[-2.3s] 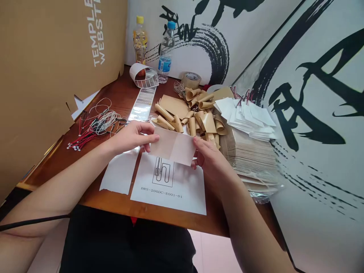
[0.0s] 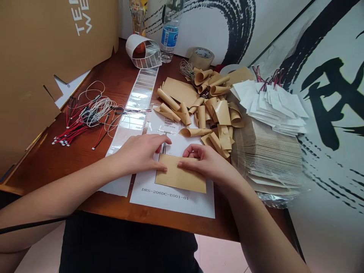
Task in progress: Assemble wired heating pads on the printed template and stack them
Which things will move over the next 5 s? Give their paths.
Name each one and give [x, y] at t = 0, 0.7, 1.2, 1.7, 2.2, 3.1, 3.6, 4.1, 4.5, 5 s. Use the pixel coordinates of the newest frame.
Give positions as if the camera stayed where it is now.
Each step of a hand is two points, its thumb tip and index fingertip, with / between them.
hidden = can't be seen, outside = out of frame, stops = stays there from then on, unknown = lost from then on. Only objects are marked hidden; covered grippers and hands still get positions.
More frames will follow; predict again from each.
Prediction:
heating wire with red and black leads: hidden hidden hidden hidden hidden [138, 103] [145, 127] [177, 166] [180, 165] [179, 177]
left hand: [166, 169]/[168, 146] [166, 167]/[172, 160] [173, 177]/[181, 178] unknown
right hand: [175, 166]/[184, 160] [176, 165]/[184, 161] [183, 173]/[191, 162] [191, 177]/[198, 161] [192, 177]/[197, 168] [192, 178]/[198, 169] [187, 157]/[189, 154] [174, 166]/[173, 162] [178, 155]/[178, 155] [190, 151]/[184, 147]

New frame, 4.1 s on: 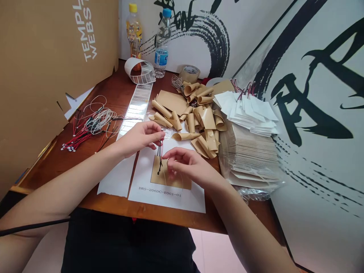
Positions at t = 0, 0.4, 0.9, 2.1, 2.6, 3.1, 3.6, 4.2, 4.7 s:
white adhesive pad: [171, 174] [171, 174] [171, 174] [171, 174] [171, 174] [171, 174] [158, 170] [169, 174] [161, 170]
brown backing paper: [171, 174] [171, 174] [171, 174] [171, 174] [171, 174] [171, 174] [158, 170] [169, 174] [161, 170]
heating wire with red and black leads: [160, 158] [164, 159] [163, 165] [164, 161] [161, 158] [142, 145] [131, 153] [137, 134] [137, 134]
left hand: [172, 137]/[162, 135] [169, 147]/[164, 140] [174, 155]/[168, 150] [172, 150]/[166, 147] [170, 141]/[161, 142] [159, 132]/[154, 132] [149, 146]/[149, 142] [159, 178]/[159, 169] [155, 166]/[157, 167]
right hand: [164, 163]/[164, 161] [167, 155]/[169, 155] [176, 151]/[174, 148] [162, 161]/[165, 160] [168, 154]/[168, 159] [173, 147]/[172, 146] [161, 172]/[161, 170] [175, 176]/[189, 172] [159, 180]/[159, 185]

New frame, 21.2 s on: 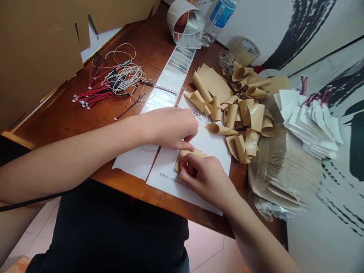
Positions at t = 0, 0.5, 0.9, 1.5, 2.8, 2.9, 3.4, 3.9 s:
white adhesive pad: [197, 154] [199, 156] [198, 154] [184, 162] [200, 169] [201, 170] [213, 174] hidden
brown backing paper: [197, 154] [199, 156] [197, 154] [202, 162] [316, 218] [345, 234] [235, 207] [236, 184]
left hand: [189, 146]/[179, 142] [186, 147]/[177, 143] [185, 146]/[176, 143] [173, 151]/[179, 144] [198, 154]/[197, 153] [199, 154]/[199, 153] [234, 213]/[257, 195] [232, 184]/[221, 178]
right hand: [185, 168]/[184, 172] [179, 170]/[179, 174] [183, 168]/[183, 173] [205, 173]/[205, 178] [299, 231]/[304, 235] [312, 236]/[316, 240] [253, 209]/[253, 218] [273, 181]/[243, 173]

